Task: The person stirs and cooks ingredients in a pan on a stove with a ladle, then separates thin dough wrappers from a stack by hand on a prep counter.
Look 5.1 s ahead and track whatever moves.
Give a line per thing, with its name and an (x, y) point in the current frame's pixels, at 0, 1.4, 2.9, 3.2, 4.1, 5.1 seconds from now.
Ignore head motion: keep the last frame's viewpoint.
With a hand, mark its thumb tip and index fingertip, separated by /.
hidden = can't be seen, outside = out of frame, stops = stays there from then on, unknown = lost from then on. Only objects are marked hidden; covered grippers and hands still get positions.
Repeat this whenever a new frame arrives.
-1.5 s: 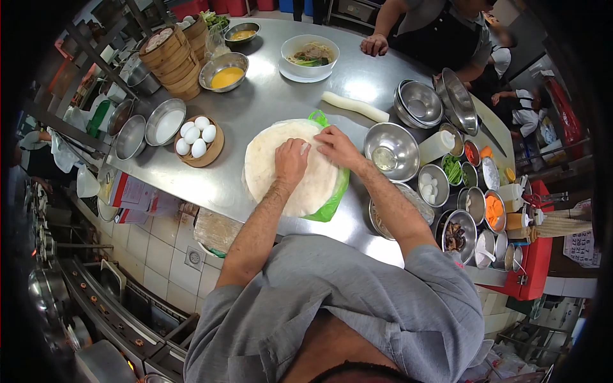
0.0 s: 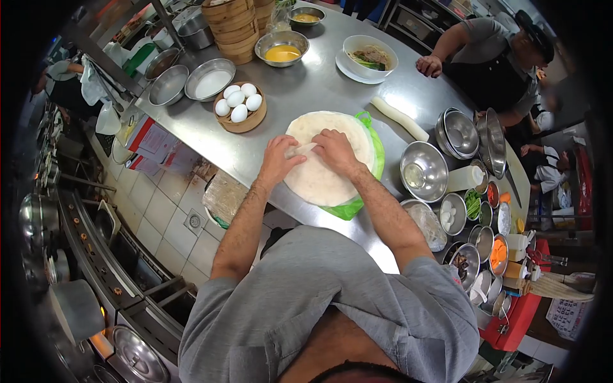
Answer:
left hand: (302, 156)/(295, 146) (295, 172)/(288, 165) (293, 166)/(287, 161) (288, 165)/(287, 161) (291, 166)/(286, 154) (293, 152)/(293, 143)
right hand: (315, 151)/(314, 144) (303, 167)/(303, 163) (299, 161)/(301, 160) (297, 160)/(300, 158) (296, 158)/(298, 155) (300, 155)/(304, 148)

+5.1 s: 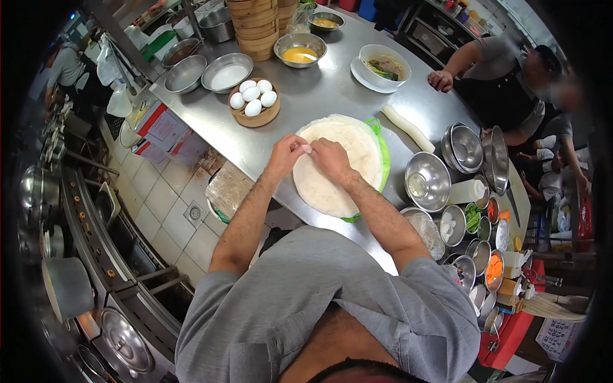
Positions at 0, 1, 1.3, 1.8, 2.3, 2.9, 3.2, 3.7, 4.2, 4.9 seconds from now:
thin round dough wrapper: (336, 169) (333, 171) (336, 171) (335, 172) (362, 132) (415, 125) (427, 118) (396, 135) (338, 157) (351, 100)
thin round dough wrapper: hidden hidden hidden hidden (337, 173) (338, 170) (345, 165) (232, 148) (257, 139) (226, 159)
left hand: (304, 150)/(304, 142) (308, 140)/(304, 128) (307, 141)/(304, 134) (305, 151)/(300, 138) (306, 151)/(302, 141) (304, 149)/(301, 144) (321, 142)/(317, 138) (201, 125)/(197, 121) (214, 114)/(210, 110) (193, 139)/(189, 136)
right hand: (310, 154)/(315, 148) (320, 136)/(321, 132) (309, 148)/(316, 139) (328, 130)/(331, 128) (370, 111)/(373, 112) (431, 107)/(430, 108) (446, 103)/(443, 102) (399, 97)/(392, 104) (370, 154)/(367, 151) (367, 99)/(387, 79)

